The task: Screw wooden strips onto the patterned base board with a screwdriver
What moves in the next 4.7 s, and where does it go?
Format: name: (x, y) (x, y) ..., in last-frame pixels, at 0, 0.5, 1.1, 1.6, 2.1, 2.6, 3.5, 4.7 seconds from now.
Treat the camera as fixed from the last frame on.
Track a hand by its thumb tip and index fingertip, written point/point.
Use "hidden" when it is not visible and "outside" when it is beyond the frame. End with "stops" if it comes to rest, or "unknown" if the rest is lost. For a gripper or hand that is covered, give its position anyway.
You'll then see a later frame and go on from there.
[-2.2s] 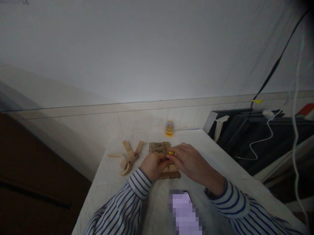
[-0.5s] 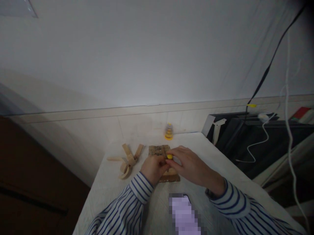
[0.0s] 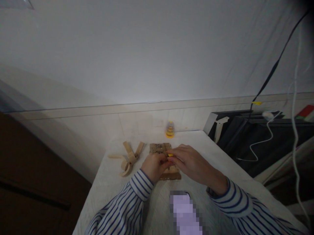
yellow and black screwdriver: (170, 157) (171, 156) (171, 156) (172, 157) (172, 157) (174, 156) (197, 166) hidden
left hand: (173, 163)/(170, 166) (172, 163)/(171, 167) (171, 163)/(173, 165) (171, 163)/(173, 166) (170, 163)/(173, 165) (172, 165)/(174, 158) (151, 168)/(146, 162) (154, 167)/(150, 165)
right hand: (170, 158)/(165, 155) (168, 159)/(166, 156) (168, 158)/(169, 155) (169, 158)/(170, 156) (169, 159)/(170, 156) (174, 155)/(172, 149) (202, 173)/(197, 165) (181, 172)/(175, 168)

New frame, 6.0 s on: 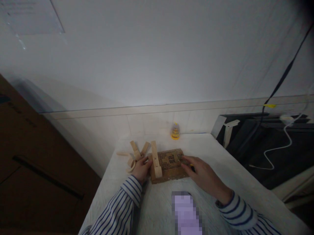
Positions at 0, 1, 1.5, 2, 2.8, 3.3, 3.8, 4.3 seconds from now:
patterned brown base board: (169, 165) (169, 165) (169, 164) (167, 166) (164, 170) stops
hooked wooden strip: (136, 151) (136, 151) (136, 151) (136, 151) (136, 151) (135, 151) (135, 146) (147, 142)
left hand: (154, 159)/(153, 158) (156, 177)/(160, 167) (157, 173)/(158, 171) (149, 177)/(150, 170) (127, 158)/(129, 157) (127, 158)/(129, 156) (123, 156)/(124, 153) (138, 145)/(136, 139)
right hand: (184, 166)/(181, 158) (182, 176)/(181, 165) (181, 177)/(181, 166) (181, 175)/(180, 167) (143, 155)/(140, 153) (134, 158)/(132, 154) (137, 158)/(135, 155) (150, 156)/(146, 152)

